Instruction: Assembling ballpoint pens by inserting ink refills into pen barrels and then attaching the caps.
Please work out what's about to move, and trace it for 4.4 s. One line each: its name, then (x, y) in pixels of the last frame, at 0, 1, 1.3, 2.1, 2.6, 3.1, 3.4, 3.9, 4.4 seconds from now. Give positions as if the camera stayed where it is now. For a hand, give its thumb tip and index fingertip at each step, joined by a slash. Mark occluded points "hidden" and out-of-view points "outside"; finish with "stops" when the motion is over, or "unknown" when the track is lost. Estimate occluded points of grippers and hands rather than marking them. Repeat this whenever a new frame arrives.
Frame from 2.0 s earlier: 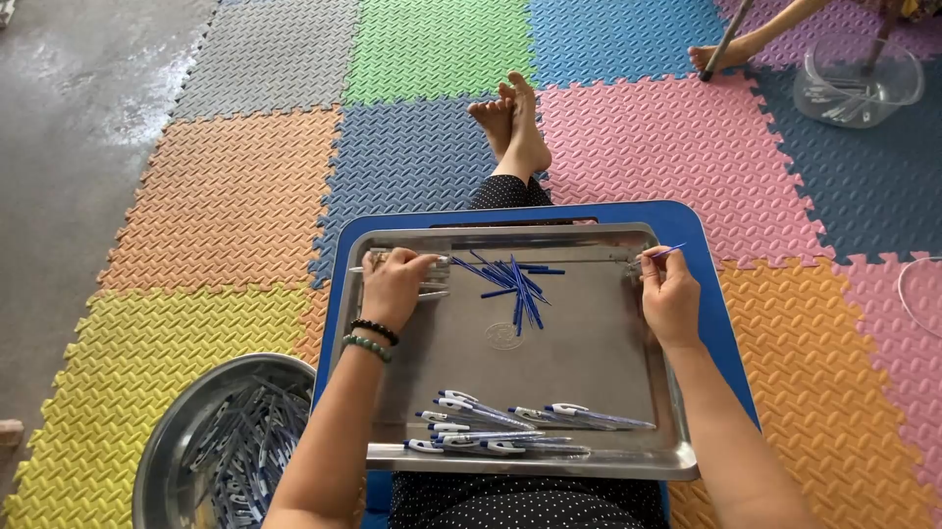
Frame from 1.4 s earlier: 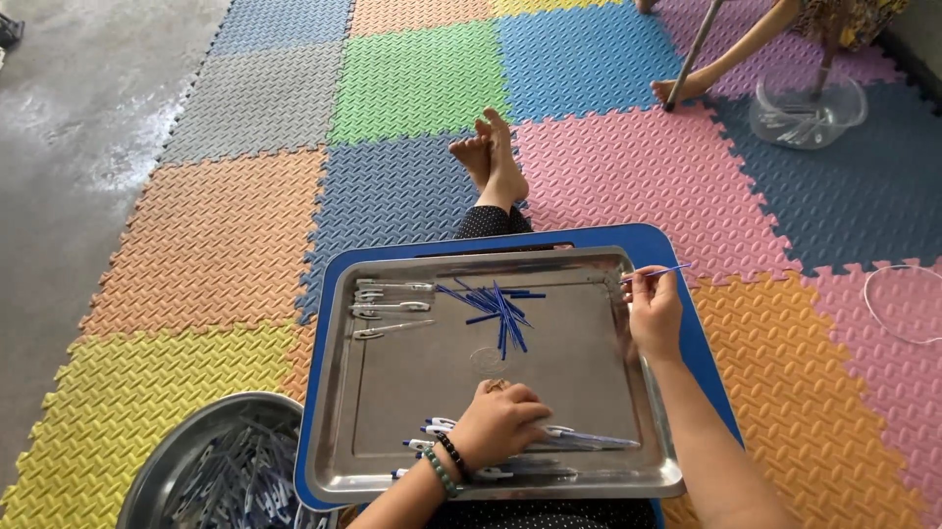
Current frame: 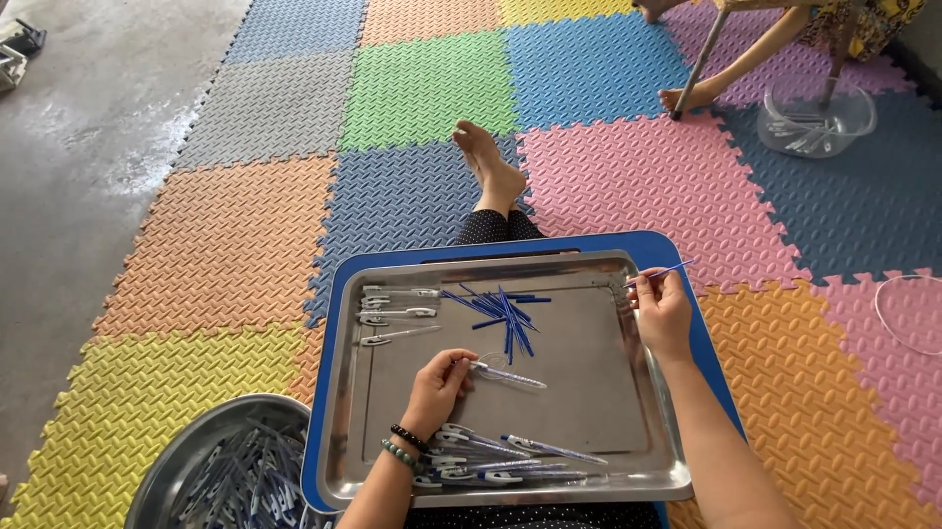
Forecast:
steel tray: (500, 378) (502, 379) (503, 381) (499, 380) (498, 375) (485, 361) stops
clear pen with white clip: (506, 375) (508, 375) (509, 376) (507, 377) (480, 375) (490, 370) stops
thin blue ink refill: (658, 273) (658, 274) (658, 275) (656, 271) (657, 274) (518, 317) (513, 334) stops
left hand: (465, 362)/(476, 359) (472, 370)/(476, 361) (473, 372)/(477, 362) (469, 361)/(469, 361) (447, 349)/(455, 341) (470, 340)/(472, 320) stops
right hand: (642, 277)/(641, 277) (640, 284)/(639, 280) (641, 283)/(640, 280) (642, 274)/(640, 275) (646, 275)/(640, 277) (493, 334)/(499, 328) (485, 350)/(492, 346) stops

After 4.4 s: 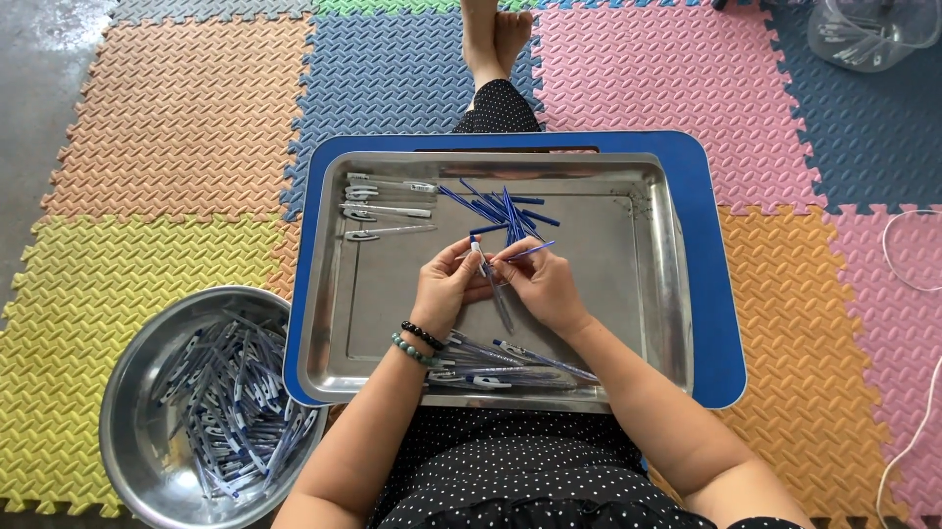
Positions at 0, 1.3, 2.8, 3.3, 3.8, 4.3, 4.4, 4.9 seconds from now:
clear pen with white clip: (490, 285) (486, 286) (498, 311) (490, 316) (395, 194) (408, 194) stops
thin blue ink refill: (521, 254) (521, 218) (515, 226) (556, 205) (684, 186) (690, 190) stops
short blue pen tube: hidden hidden hidden (501, 253) (477, 290) (477, 290) (477, 290) (503, 216)
left hand: (474, 252)/(476, 238) (472, 254)/(478, 238) (485, 273)/(494, 251) (493, 277)/(496, 252) (445, 200)/(446, 179) (463, 220)/(463, 212) (476, 265)/(474, 259) (522, 244)/(519, 234)
right hand: (495, 264)/(497, 260) (522, 260)/(524, 209) (509, 236)/(505, 238) (536, 224)/(538, 218) (651, 189)/(660, 192) (657, 191)/(666, 195) stops

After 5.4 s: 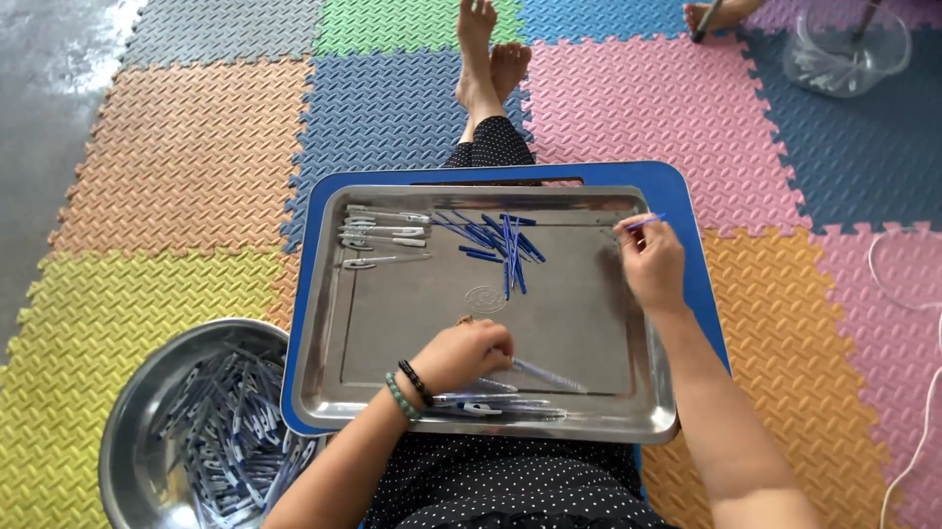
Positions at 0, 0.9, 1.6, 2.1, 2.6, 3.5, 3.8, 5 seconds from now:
clear pen with white clip: (536, 372) (485, 322) (488, 325) (473, 328) (469, 317) (482, 321) (482, 321) (488, 347)
thin blue ink refill: (640, 223) (592, 267) (601, 266) stops
thin blue ink refill: hidden hidden hidden (507, 262) (509, 254) (514, 292) (509, 299) (506, 268)
left hand: (510, 365)/(506, 354) (462, 282)/(464, 270) (465, 287)/(466, 271) (454, 286)/(451, 264) (457, 290)/(458, 269) (469, 294)/(476, 271) (472, 294)/(473, 271) (488, 314)/(500, 308)
right hand: (613, 230)/(624, 232) (609, 275)/(605, 266) (506, 264)/(519, 270) (502, 283)/(518, 276) (511, 266)/(521, 271) (478, 305)/(484, 299) (481, 308)/(484, 304) (505, 281)/(503, 289)

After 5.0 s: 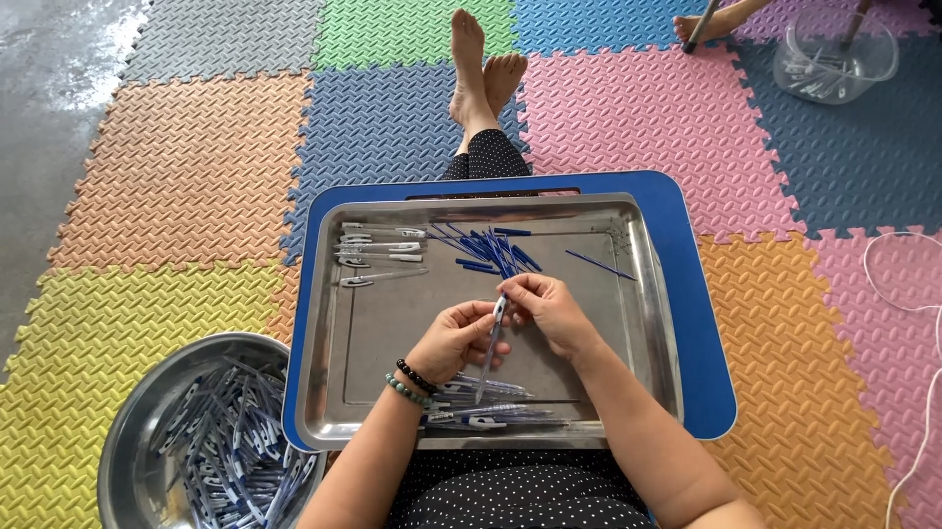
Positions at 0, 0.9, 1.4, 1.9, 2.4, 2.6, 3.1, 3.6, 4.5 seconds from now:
clear pen with white clip: (490, 348) (485, 350) (465, 341) (419, 310) (375, 279) (379, 291) (362, 314) (367, 306) (379, 298)
thin blue ink refill: (506, 269) (513, 272) (521, 277) (564, 246) (651, 203) (663, 200) (643, 216) (489, 321) (522, 284)
short blue pen tube: hidden hidden (495, 370) (495, 370) (495, 370) (495, 370) (495, 370) (490, 321) (497, 312)
left hand: (489, 315)/(500, 310) (484, 315)/(494, 290) (473, 307)/(483, 305) (372, 263)/(344, 234) (442, 325)/(448, 315) (477, 367)/(478, 354) (457, 304)/(456, 294) (386, 319)/(398, 305) (455, 375)/(449, 371)
right hand: (506, 282)/(503, 290) (499, 285)/(497, 288) (520, 270)/(514, 278) (564, 241)/(556, 246) (639, 205)/(640, 215) (656, 201)/(647, 210) (633, 220)/(620, 228) (502, 338)/(493, 329) (526, 306)/(518, 311)

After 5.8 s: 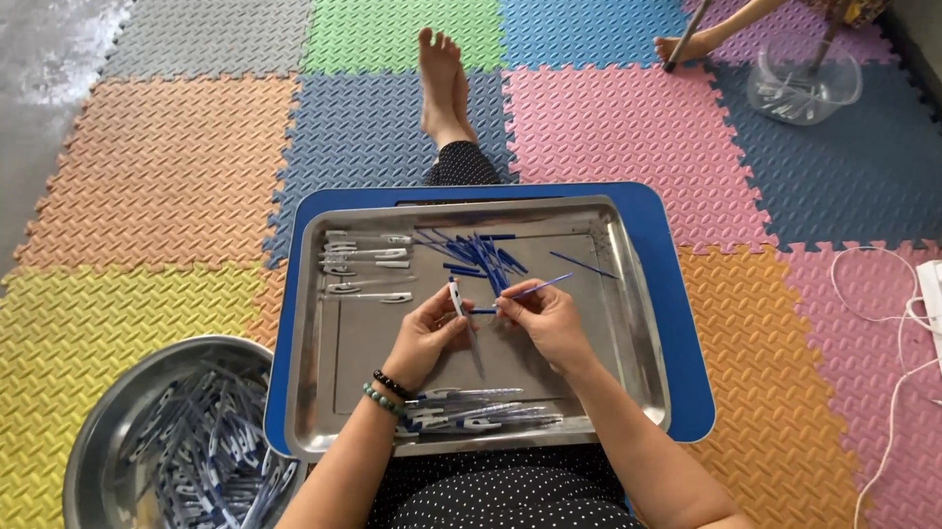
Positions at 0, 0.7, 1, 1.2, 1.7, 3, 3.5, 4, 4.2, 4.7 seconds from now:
clear pen with white clip: (465, 326) (470, 327) (473, 330) (473, 329) (470, 335) (470, 366) (472, 356) (460, 372) (445, 358) (439, 344)
thin blue ink refill: (536, 288) (506, 298) (505, 302) (493, 315) (501, 272) (507, 272) (486, 281) (498, 285) (492, 292) (478, 292)
left hand: (460, 319)/(451, 279) (468, 323)/(460, 283) (470, 324)/(461, 286) (470, 323)/(461, 287) (468, 328)/(462, 289) (472, 356)/(484, 309) (470, 350)/(475, 303) (463, 343)/(475, 322) (449, 331)/(458, 324) (443, 322)/(455, 323)
right hand: (497, 300)/(502, 298) (469, 309)/(475, 306) (471, 314)/(477, 311) (470, 317)/(473, 314) (495, 299)/(504, 258) (525, 266)/(515, 267) (478, 302)/(475, 305) (488, 293)/(483, 298) (484, 298)/(481, 302) (466, 323)/(459, 324)

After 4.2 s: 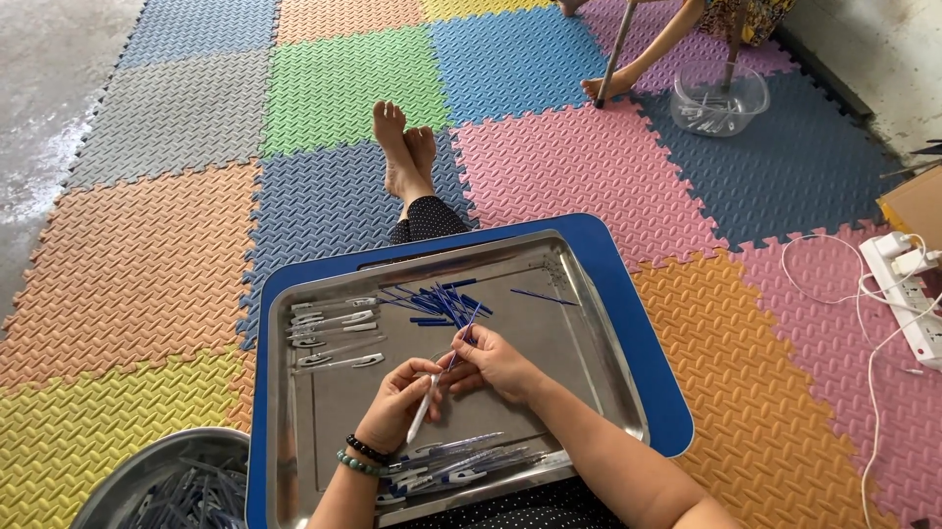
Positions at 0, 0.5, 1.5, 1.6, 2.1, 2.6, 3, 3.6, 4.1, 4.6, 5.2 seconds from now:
clear pen with white clip: (422, 407) (414, 394) (442, 395) (448, 387) (343, 334) stops
clear pen with white clip: hidden hidden (454, 440) (454, 440) (454, 440) (454, 437) (455, 434) (447, 403) (441, 390) (450, 358) (439, 372)
thin blue ink refill: (464, 335) (449, 337) (576, 265) (576, 266) (576, 261) (464, 372) (459, 338) (483, 314) (459, 349) (473, 340) (489, 335)
short blue pen tube: (452, 383) (452, 383) (452, 383) (452, 383) (452, 383) (464, 387) (468, 349) (471, 355) (471, 355) hidden hidden
short blue pen tube: hidden (468, 401) (468, 401) (468, 401) (468, 401) (466, 394) (462, 358) stops
left hand: (427, 379)/(436, 371) (420, 371)/(432, 371) (443, 374)/(449, 370) (438, 362)/(436, 350) (351, 339)/(332, 329) (453, 446)/(448, 437) (453, 450)/(453, 434) (444, 418)/(448, 415) (435, 407)/(444, 377) (421, 347)/(422, 328) (428, 350)/(433, 326)
right hand: (457, 341)/(455, 346) (442, 368)/(435, 371) (562, 266)/(566, 263) (561, 270)/(569, 268) (559, 287)/(561, 282) (490, 386)/(490, 379) (474, 367)/(471, 352) (478, 355)/(476, 346) (474, 383)/(469, 374) (466, 359)/(477, 361) (453, 357)/(455, 349)

